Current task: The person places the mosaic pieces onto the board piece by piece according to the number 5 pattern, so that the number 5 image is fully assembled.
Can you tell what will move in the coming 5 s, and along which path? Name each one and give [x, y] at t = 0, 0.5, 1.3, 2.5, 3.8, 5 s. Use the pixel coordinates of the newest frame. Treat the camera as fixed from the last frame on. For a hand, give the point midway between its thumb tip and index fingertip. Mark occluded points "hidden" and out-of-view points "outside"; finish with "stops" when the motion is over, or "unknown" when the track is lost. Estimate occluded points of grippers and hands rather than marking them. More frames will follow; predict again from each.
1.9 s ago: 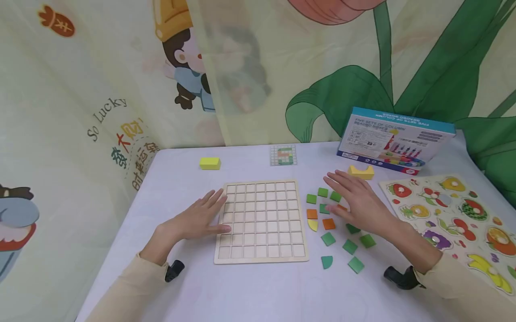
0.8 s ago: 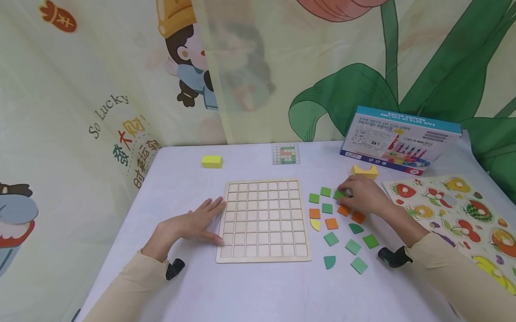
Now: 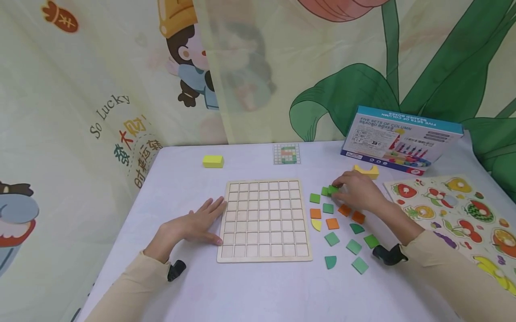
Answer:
light green square tile: [333, 190] [300, 193] [284, 194] stops
light green square tile: [325, 191] hidden hidden [327, 191] [284, 191] [274, 194]
right hand: [332, 193] [299, 196] [283, 195] [327, 191] [284, 193] [275, 195]

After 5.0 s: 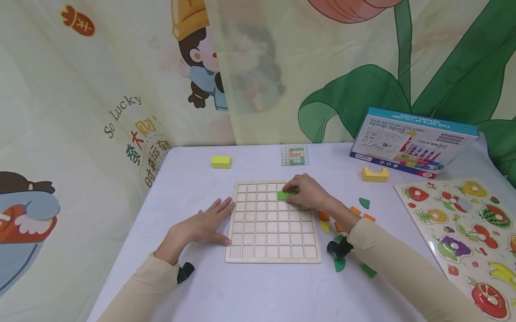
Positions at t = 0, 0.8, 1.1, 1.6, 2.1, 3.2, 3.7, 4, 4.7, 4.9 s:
light green square tile: [323, 200] [323, 200] [324, 200] [323, 198] [299, 193] [272, 195] stops
right hand: [283, 196] [326, 197] [324, 201] [324, 200] [300, 195] [272, 197] [298, 186] [345, 190] [362, 205] [361, 205]

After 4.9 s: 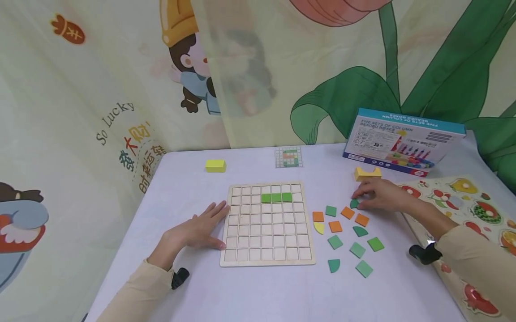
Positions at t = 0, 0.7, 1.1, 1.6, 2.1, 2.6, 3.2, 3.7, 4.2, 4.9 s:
dark green quarter-circle tile: [355, 203] [319, 189] [270, 196] [254, 199] stops
orange square tile: [347, 213] [347, 213] [347, 213] [347, 213] [347, 213] [347, 213] [347, 213] [348, 213] [345, 211] [328, 203]
right hand: [354, 205] [318, 189] [272, 198] [254, 201] [255, 201] [260, 197] [318, 199] [345, 216] [342, 214] [325, 205]

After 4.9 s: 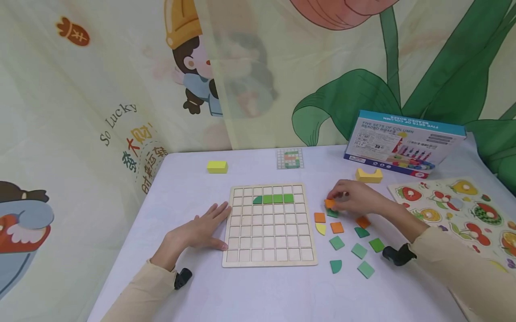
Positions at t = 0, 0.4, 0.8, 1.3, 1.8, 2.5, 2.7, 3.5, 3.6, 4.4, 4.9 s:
orange square tile: [330, 204] [278, 209] [259, 208] stops
orange square tile: [320, 217] [320, 217] [320, 217] [320, 217] [320, 217] [319, 216] [318, 214] [265, 216] [260, 218] stops
right hand: [327, 205] [277, 211] [256, 211] [255, 212] [290, 205] [318, 219] [317, 216] [264, 218] [260, 220] [256, 223] [278, 213]

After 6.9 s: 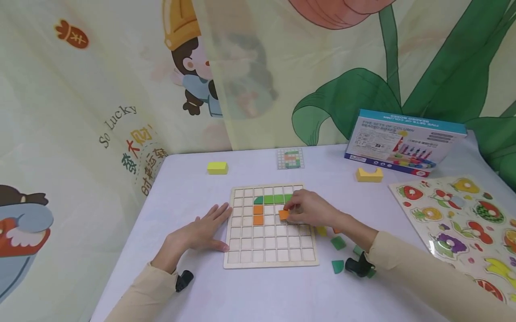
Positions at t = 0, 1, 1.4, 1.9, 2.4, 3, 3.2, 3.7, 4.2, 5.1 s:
orange square tile: [284, 215] [269, 220] stops
orange square tile: [337, 231] [337, 231] [337, 231] [337, 231] [338, 227] [338, 228] [337, 229] [334, 225] [290, 219] [280, 218]
right hand: [285, 217] [270, 222] [278, 220] [313, 213] [338, 228] [336, 226] [335, 228] [331, 227] [289, 221] [281, 221]

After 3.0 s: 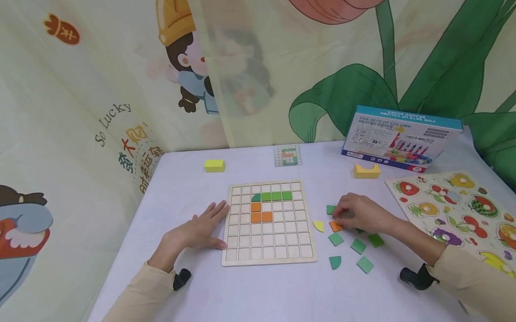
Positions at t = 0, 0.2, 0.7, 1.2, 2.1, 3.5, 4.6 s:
orange square tile: [335, 225] [335, 226] [331, 222] [287, 216] [277, 216] stops
yellow quarter-circle tile: [319, 226] [319, 226] [319, 226] [319, 226] hidden [319, 224] [306, 211]
right hand: [334, 223] [333, 225] [329, 224] [287, 218] [278, 218] [318, 228] [304, 213]

